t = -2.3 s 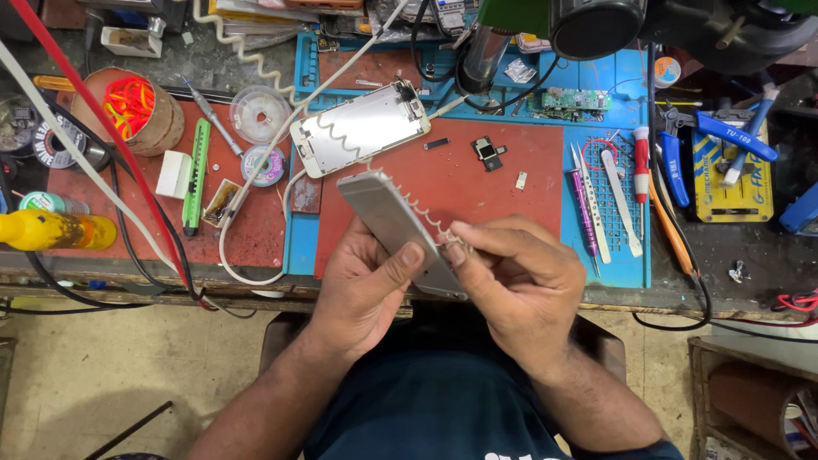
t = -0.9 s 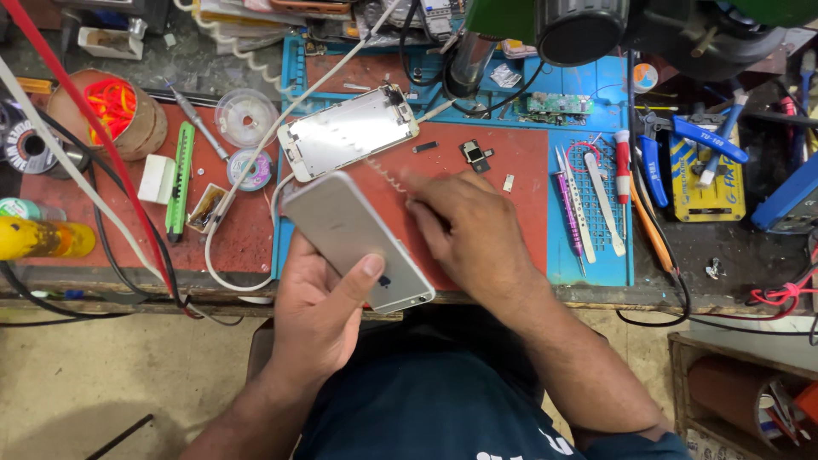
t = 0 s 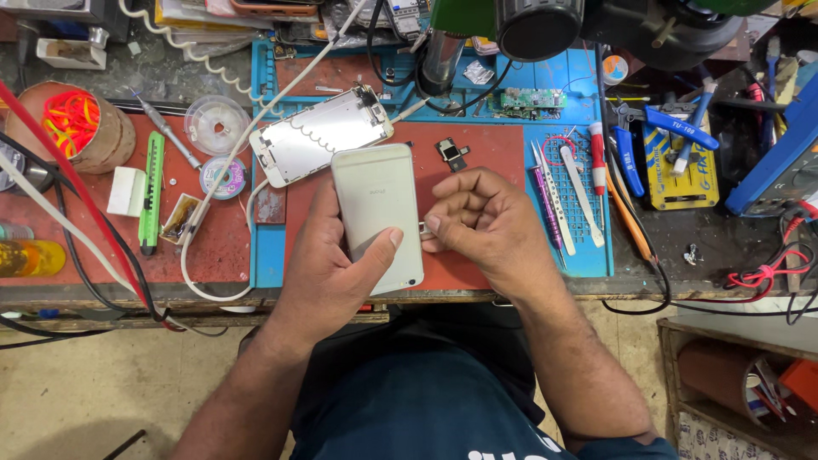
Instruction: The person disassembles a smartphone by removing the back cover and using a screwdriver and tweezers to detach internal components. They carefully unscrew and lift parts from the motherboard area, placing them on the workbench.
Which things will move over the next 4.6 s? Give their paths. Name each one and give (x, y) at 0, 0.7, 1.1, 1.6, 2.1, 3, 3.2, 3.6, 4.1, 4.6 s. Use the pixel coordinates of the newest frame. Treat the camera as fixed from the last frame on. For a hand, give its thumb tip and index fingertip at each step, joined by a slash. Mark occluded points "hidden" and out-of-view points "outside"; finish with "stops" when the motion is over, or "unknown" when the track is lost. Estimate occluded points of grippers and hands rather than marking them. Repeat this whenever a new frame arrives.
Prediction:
silver smartphone body: (377, 217) (314, 245) (272, 255) (255, 295) (283, 262) (383, 243) (395, 227) (394, 231) (370, 238) (366, 241)
small SIM tray: (426, 230) (397, 169) (381, 175) stops
red and white screwdriver: (598, 164) (598, 164) (598, 164) (598, 164) (598, 164) (598, 164) (598, 164) (585, 151) (582, 159) (441, 229)
left hand: (398, 234)/(380, 171) (333, 264)/(308, 202) (282, 271)/(263, 216) (241, 310)/(276, 225) (225, 256)/(307, 211) (368, 256)/(380, 208) (374, 236)/(386, 191) (386, 273)/(368, 159) (371, 285)/(327, 160) (355, 292)/(297, 165)
right hand: (435, 218)/(438, 195) (412, 184)/(408, 164) (405, 184)/(384, 168) (395, 207)/(385, 182) (495, 235)/(511, 214) (589, 207)/(600, 200) (605, 211)/(613, 202) (586, 168)/(605, 167) (610, 184)/(622, 179) (461, 244)/(536, 191)

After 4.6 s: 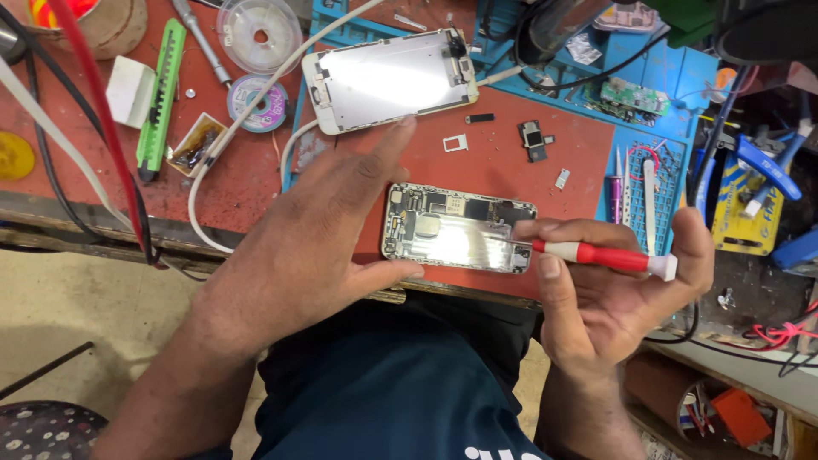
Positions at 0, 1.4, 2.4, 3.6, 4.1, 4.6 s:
silver smartphone body: (459, 229) (486, 233) (449, 216) (441, 207) stops
red and white screwdriver: (594, 256) (554, 367) (624, 237) (552, 228) stops
left hand: (417, 279)/(404, 109) (481, 292)/(473, 174) (447, 262)/(458, 124) (443, 259)/(446, 121) stops
right hand: (548, 251)/(672, 221) (508, 348)/(514, 307) (571, 238)/(700, 227) (529, 236)/(594, 207) (517, 227)/(600, 197) (510, 227)/(583, 192)

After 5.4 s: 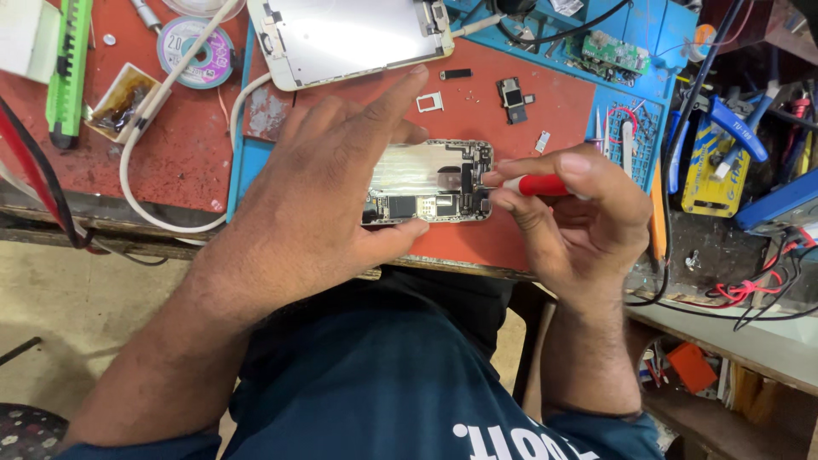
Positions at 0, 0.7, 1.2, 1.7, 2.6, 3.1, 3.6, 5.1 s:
red and white screwdriver: (539, 185) (537, 188) (666, 211) (646, 159) (630, 165) stops
long metal pry tool: hidden hidden hidden hidden hidden outside hidden (662, 246)
left hand: (418, 226)/(416, 62) (417, 223)/(415, 63) (417, 229)/(430, 68) (421, 211)/(450, 53) (361, 168)/(379, 26) (354, 147)/outside (401, 204)/(428, 51) (434, 218)/(444, 81)
right hand: (506, 196)/(571, 154) (512, 200)/(569, 153) (645, 215)/(683, 205) (672, 196)/(687, 185) unknown

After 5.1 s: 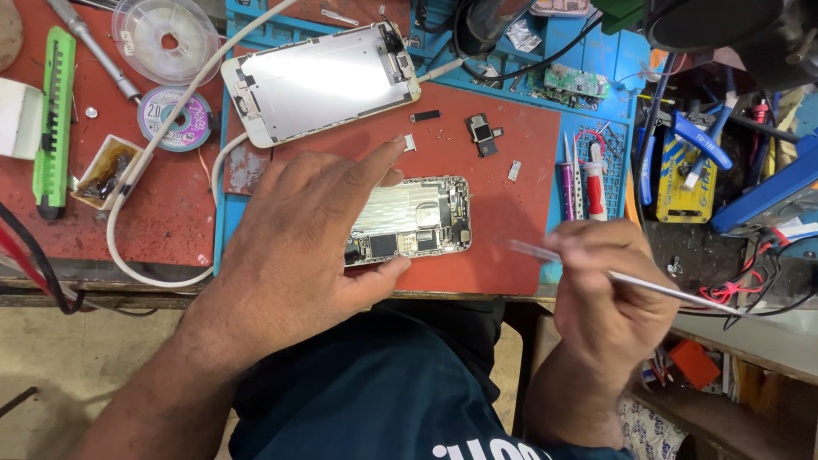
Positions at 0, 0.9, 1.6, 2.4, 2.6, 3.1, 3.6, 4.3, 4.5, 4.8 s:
long metal pry tool: (620, 277) (595, 233) (572, 245) (607, 235) (601, 225) (592, 231) (587, 237) (562, 234) (549, 218) (553, 196)
left hand: (400, 263)/(395, 138) (401, 259)/(395, 138) (402, 262)/(395, 138) (401, 260)/(395, 136) (403, 261)/(394, 139) (403, 261)/(394, 142) (402, 264)/(393, 142) (396, 260)/(390, 140) (403, 262)/(400, 138) (527, 247)/(579, 171)
right hand: (584, 266)/(597, 261) (526, 229)/(703, 264) (515, 232)/(676, 259) (534, 242)/(557, 220) (505, 225)/(553, 198) (496, 219)/(654, 202) (489, 224)/(558, 182) (484, 218)/(490, 216) (487, 212)/(484, 215) (519, 222)/(491, 197)

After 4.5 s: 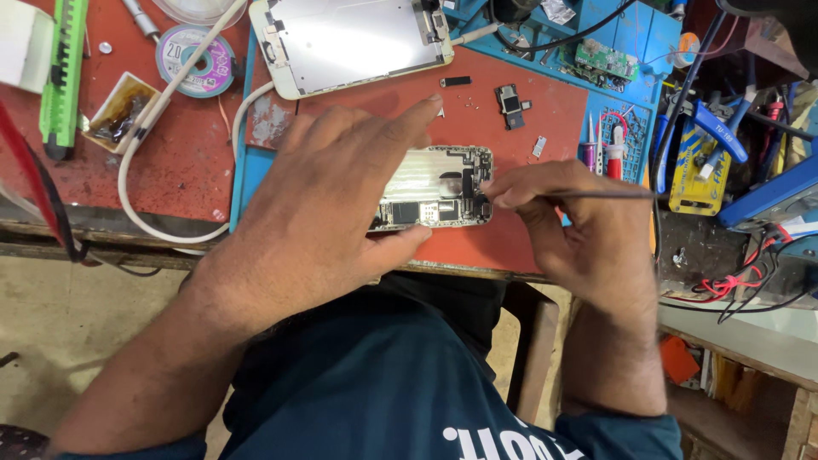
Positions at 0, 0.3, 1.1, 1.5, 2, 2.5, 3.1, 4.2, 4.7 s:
long metal pry tool: (582, 194) (600, 172) (661, 147) (673, 162) (630, 177) (709, 212) (721, 215) (630, 160) (613, 138)
left hand: (430, 231)/(442, 96) (573, 216)/(644, 134) (651, 185)/(735, 96) (656, 197)/(745, 62) (592, 233)/(664, 70) (452, 235)/(464, 151) (509, 191)/(501, 181) (426, 98)/(461, 77) (407, 130)/(453, 95)
right hand: (515, 187)/(514, 188) (546, 199)/(522, 170) (561, 165)/(624, 116) (543, 178)/(673, 80) (564, 175)/(697, 87) (618, 199)/(673, 166) (636, 239)/(676, 209) (604, 184)/(625, 161) (590, 145)/(607, 129)

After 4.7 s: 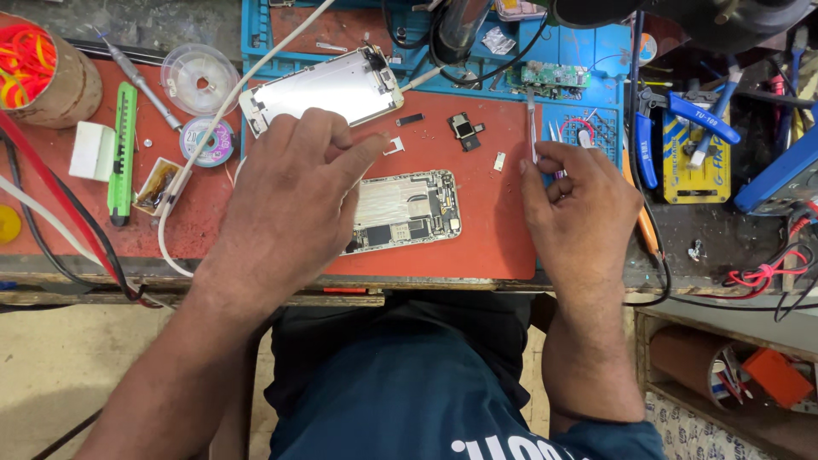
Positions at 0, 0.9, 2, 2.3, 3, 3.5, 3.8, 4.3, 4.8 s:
red and white screwdriver: (588, 170) (588, 170) (542, 209) (538, 198) (498, 190) (463, 177) (463, 175) (461, 165) (467, 167)
long metal pry tool: (533, 153) (511, 135) stops
left hand: (349, 176)/(378, 144) (388, 252)/(369, 165) (383, 262)/(354, 157) (381, 262)/(350, 156) (381, 265)/(345, 158) (380, 264)/(341, 156) stops
right hand: (528, 162)/(540, 146) (582, 202)/(595, 196) (518, 215)/(587, 176) (496, 201)/(590, 177) (466, 196)/(514, 164) (439, 192)/(467, 142) (430, 188)/(458, 138) (436, 178)/(465, 110) (444, 185)/(471, 114)

